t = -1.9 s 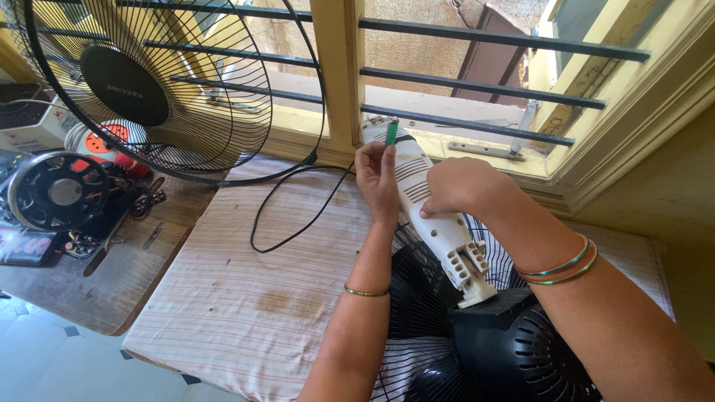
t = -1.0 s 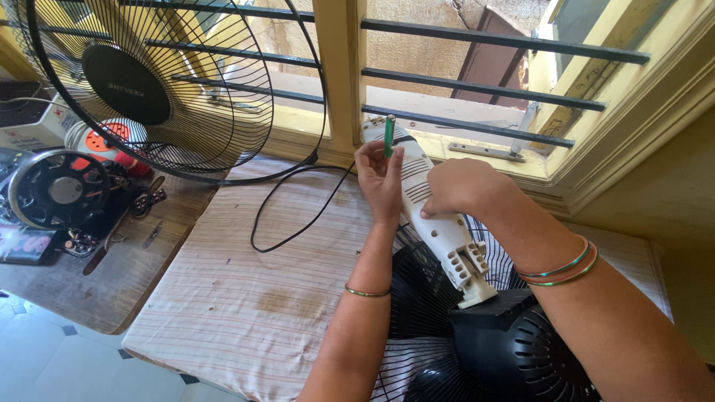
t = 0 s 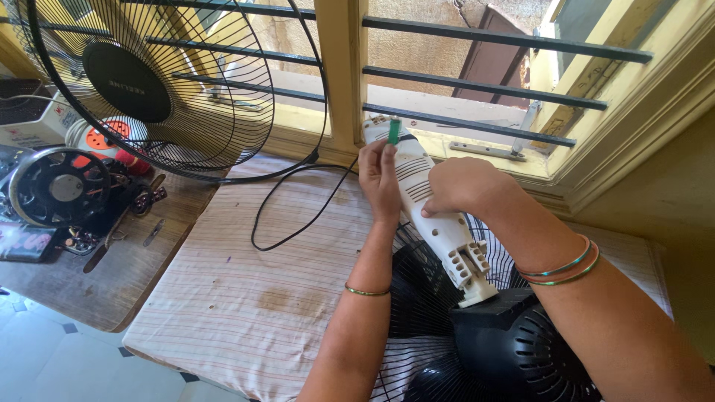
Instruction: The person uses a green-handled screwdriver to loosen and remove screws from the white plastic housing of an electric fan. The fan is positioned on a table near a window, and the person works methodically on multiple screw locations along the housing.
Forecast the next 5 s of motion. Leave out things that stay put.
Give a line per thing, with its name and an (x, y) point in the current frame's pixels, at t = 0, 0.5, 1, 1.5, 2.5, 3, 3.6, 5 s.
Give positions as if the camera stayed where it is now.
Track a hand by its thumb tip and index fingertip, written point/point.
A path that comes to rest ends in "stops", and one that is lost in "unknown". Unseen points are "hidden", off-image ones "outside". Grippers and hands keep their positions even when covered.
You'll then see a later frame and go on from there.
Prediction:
left hand: (392, 147)/(391, 142) (390, 147)/(391, 144) (387, 148)/(386, 138) (392, 151)/(382, 140) (394, 150)/(381, 139) (385, 138)/(379, 124) (398, 119)/(390, 111) (409, 125)/(400, 108)

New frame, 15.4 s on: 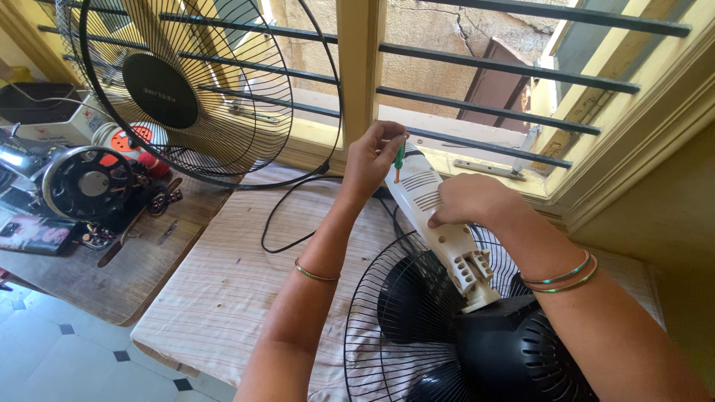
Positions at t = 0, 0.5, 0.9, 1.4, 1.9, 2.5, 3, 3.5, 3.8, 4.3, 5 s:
green-handled screwdriver: (399, 159) (395, 155) (435, 145) (440, 140) (444, 131) (445, 132) (443, 134) (442, 138) (442, 150) (456, 161) (476, 209)
left hand: (404, 138)/(403, 131) (403, 135)/(395, 123) (443, 129)/(437, 113) (454, 131)/(447, 116) (457, 130)/(449, 116) (451, 133)/(456, 119) (452, 135)/(452, 123) (454, 135)/(450, 115) (454, 135)/(456, 119) (459, 143)/(468, 126) (484, 195)/(497, 180)
right hand: (431, 228)/(453, 213) (437, 225)/(448, 205) (448, 231)/(457, 206) (445, 235)/(463, 215) (444, 236)/(461, 215) (444, 236)/(458, 216) (444, 236)/(461, 216) (445, 235)/(461, 217) (444, 235)/(460, 217) (487, 177)/(488, 180) (497, 180)/(498, 178)

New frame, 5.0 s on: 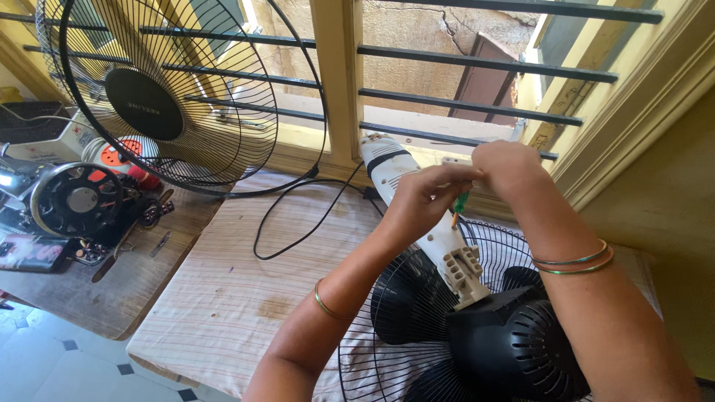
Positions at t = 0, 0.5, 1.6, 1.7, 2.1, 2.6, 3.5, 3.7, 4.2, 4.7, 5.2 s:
green-handled screwdriver: (460, 203) (464, 213) (463, 210) (468, 194) (469, 211) (476, 201) (428, 216) (432, 219) (434, 220) (435, 220) (443, 223)
left hand: (468, 188)/(480, 173) (478, 201)/(487, 183) (475, 194)/(482, 177) (479, 197)/(480, 180) (467, 192)/(481, 183) (481, 208)/(486, 180) (433, 206)/(434, 183) (437, 213)/(443, 189) (445, 209)/(451, 186) (442, 206)/(443, 196) (449, 215)/(447, 203)
right hand: (485, 173)/(485, 171) (491, 173)/(490, 168) (478, 174)/(473, 166) (480, 182)/(473, 168) (478, 182)/(475, 171) (466, 184)/(473, 176) (471, 182)/(467, 166) (468, 180)/(464, 165) (465, 183)/(465, 165) (465, 183)/(463, 163) (463, 183)/(460, 163)

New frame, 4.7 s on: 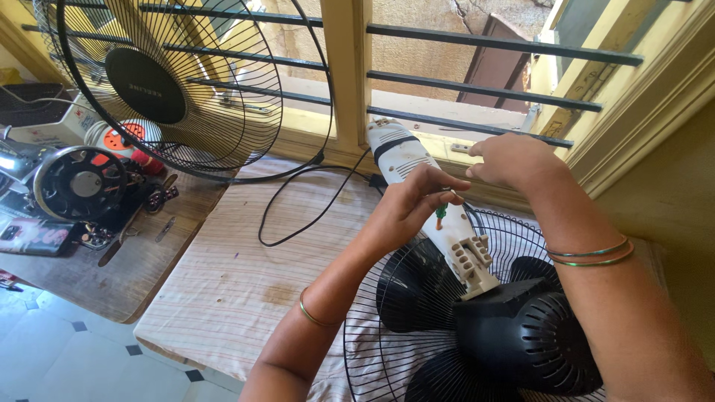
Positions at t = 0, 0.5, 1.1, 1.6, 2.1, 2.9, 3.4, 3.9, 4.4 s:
green-handled screwdriver: (441, 210) (450, 214) (449, 224) (450, 224) (451, 225) (445, 217) stops
left hand: (449, 196)/(451, 185) (457, 206)/(454, 192) (452, 212)/(447, 199) (455, 210)/(451, 196) (450, 218)/(462, 195) (455, 224)/(453, 196) (455, 219)/(442, 194) (453, 217)/(450, 191) (451, 219)/(449, 196)
right hand: (472, 173)/(470, 152) (470, 173)/(466, 151) (468, 171)/(467, 151) (468, 175)/(466, 155) (469, 181)/(474, 170) (452, 177)/(453, 156) (446, 180)/(447, 165) (447, 183)/(445, 166) (445, 182)/(444, 160)

